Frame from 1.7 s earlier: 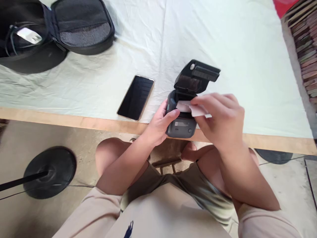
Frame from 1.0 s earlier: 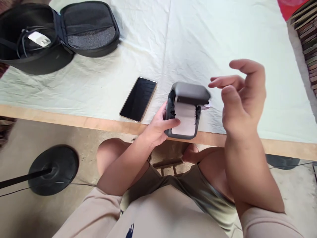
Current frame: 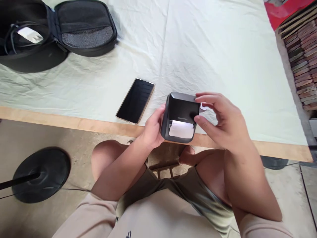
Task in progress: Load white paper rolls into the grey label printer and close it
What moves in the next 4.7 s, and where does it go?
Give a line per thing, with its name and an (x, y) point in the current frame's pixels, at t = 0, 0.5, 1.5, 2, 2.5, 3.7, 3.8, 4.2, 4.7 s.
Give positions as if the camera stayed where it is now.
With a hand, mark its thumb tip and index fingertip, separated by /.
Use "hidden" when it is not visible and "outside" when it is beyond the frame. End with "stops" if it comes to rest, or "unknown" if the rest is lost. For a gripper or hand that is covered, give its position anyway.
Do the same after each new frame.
white paper roll with wide black core: (182, 112) (183, 111) (236, 96) (217, 101) (217, 99) (209, 103) stops
white paper roll with narrow core: (204, 108) (204, 108) (204, 108) (204, 108) hidden (190, 102) (190, 105) (183, 105) (181, 111)
left hand: (167, 101)/(172, 106) (171, 101)/(177, 104) (176, 101)/(177, 105) (175, 100)/(178, 104) (167, 99)/(174, 103) (175, 105)/(178, 103) (178, 107)/(178, 104) (173, 102)/(178, 102) (175, 105)/(176, 104)
right hand: (194, 115)/(191, 102) (208, 99)/(212, 106) (224, 100)/(230, 94) (213, 109)/(218, 94) (206, 109)/(222, 98) (191, 109)/(183, 94) (193, 108)/(186, 103) (184, 106)/(180, 105) (186, 122)/(178, 123)

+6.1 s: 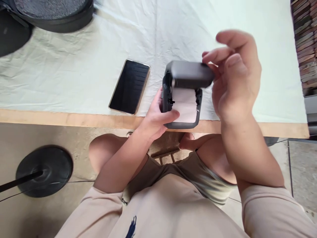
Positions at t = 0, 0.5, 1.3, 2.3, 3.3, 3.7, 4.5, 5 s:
white paper roll with wide black core: (219, 83) (219, 83) hidden hidden (239, 71) (255, 69) (179, 96) hidden
white paper roll with narrow core: (185, 95) (185, 96) (185, 97) hidden (206, 97) stops
left hand: (185, 110)/(175, 89) (164, 84)/(176, 79) (161, 86)/(172, 86) (156, 84)/(170, 87) (152, 83)/(169, 82) (158, 83)/(172, 82) (179, 95)/(172, 89) (185, 107)/(175, 89)
right hand: (216, 57)/(205, 38) (183, 102)/(185, 80) (218, 80)/(223, 90) unknown

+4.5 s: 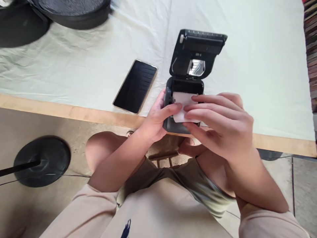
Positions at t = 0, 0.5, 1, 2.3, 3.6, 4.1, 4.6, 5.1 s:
grey label printer: (183, 107) (188, 111) (186, 110) (187, 114) (183, 107) (183, 107) (188, 110) (186, 109)
white paper roll with wide black core: (185, 101) hidden hidden (194, 105) (242, 90) stops
white paper roll with narrow core: (212, 105) (212, 105) (212, 105) hidden (211, 103) (226, 94) (201, 95) (188, 103)
left hand: (185, 100)/(179, 93) (191, 112)/(181, 94) (182, 98)/(186, 91) (184, 97)/(186, 97) (170, 87)/(180, 92) (168, 90)/(180, 93) (189, 99)/(184, 94) (190, 105)/(183, 97)
right hand: (188, 118)/(189, 123) (221, 90)/(218, 65) (191, 111)/(184, 94) (195, 109)/(190, 98) (205, 109)/(206, 93) (222, 96)/(224, 82) (202, 105)/(195, 86) (195, 116)/(193, 117)

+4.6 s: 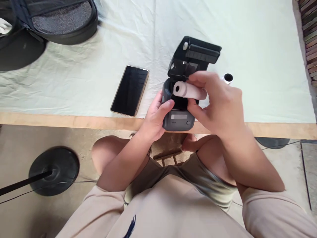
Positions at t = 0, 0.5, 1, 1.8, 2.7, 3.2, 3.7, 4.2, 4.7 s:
white paper roll with wide black core: (225, 80) (225, 80) (225, 80) (225, 80) (225, 80) (225, 80) (225, 80) (234, 74) (252, 72)
white paper roll with narrow core: (190, 91) (177, 100) hidden hidden (184, 100) (213, 91) (203, 96) stops
left hand: (178, 95)/(175, 91) (179, 102)/(173, 94) (180, 106)/(173, 93) (163, 95)/(163, 98) (164, 89)/(173, 94) (151, 88)/(169, 80) (143, 86)/(167, 85) (146, 87)/(169, 88) (150, 88)/(170, 83)
right hand: (192, 100)/(182, 82) (184, 112)/(183, 113) (198, 86)/(196, 74) (190, 101)/(186, 79) (186, 106)/(181, 93) (198, 98)/(202, 88) (223, 84)/(236, 64) (223, 77)/(231, 64) (225, 82)/(259, 38)

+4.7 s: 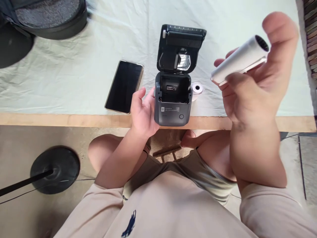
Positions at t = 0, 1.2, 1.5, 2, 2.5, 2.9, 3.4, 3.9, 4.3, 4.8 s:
white paper roll with wide black core: (240, 60) (175, 97) (176, 97) (176, 95) (177, 95) (180, 98) (270, 50) (219, 80) stops
white paper roll with narrow core: (196, 89) (196, 89) (196, 89) (196, 89) (196, 89) (196, 89) (196, 89) (196, 89) (194, 90) (193, 83)
left hand: (144, 84)/(164, 78) (175, 103)/(168, 90) (172, 99)/(169, 88) (158, 88)/(170, 84) (154, 88)/(164, 89) (158, 85)/(170, 91) (150, 81)/(168, 87) (137, 79)/(162, 82) (140, 81)/(160, 86) (175, 100)/(169, 89)
right hand: (218, 74)/(253, 26) (210, 75)/(208, 39) (184, 97)/(181, 76) (184, 99)/(178, 83) (195, 88)/(202, 81) (184, 103)/(179, 92) (250, 60)/(256, 44) (217, 85)/(228, 62) (190, 96)/(185, 78) (197, 94)/(182, 74)

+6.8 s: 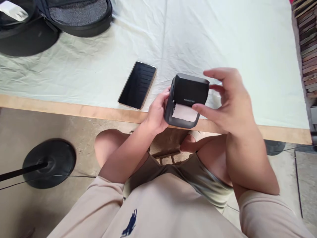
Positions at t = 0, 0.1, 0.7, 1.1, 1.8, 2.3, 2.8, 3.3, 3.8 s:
grey label printer: (186, 101) (184, 105) (187, 108) (187, 104) (186, 106) (185, 105) (184, 106) (181, 104) (183, 103)
white paper roll with wide black core: (225, 89) (225, 89) (225, 89) (225, 89) (224, 87) (255, 78) (201, 87) (182, 97) (185, 99)
white paper roll with narrow core: hidden (187, 100) (195, 101) (218, 103) (210, 105) stops
left hand: (170, 91)/(176, 92) (168, 90)/(176, 91) (184, 95)/(182, 94) (179, 87)/(181, 91) (177, 90)/(180, 92) (179, 89)/(182, 92) (178, 90)/(180, 93) (176, 88)/(177, 93) (187, 107)/(179, 93)
right hand: (191, 106)/(198, 80) (205, 89)/(212, 80) (197, 106)/(192, 90) (206, 105)/(213, 98) (213, 92)/(220, 77) (241, 82)/(237, 68) (204, 98)/(196, 83) (200, 97)/(196, 100) (202, 89)/(214, 69)

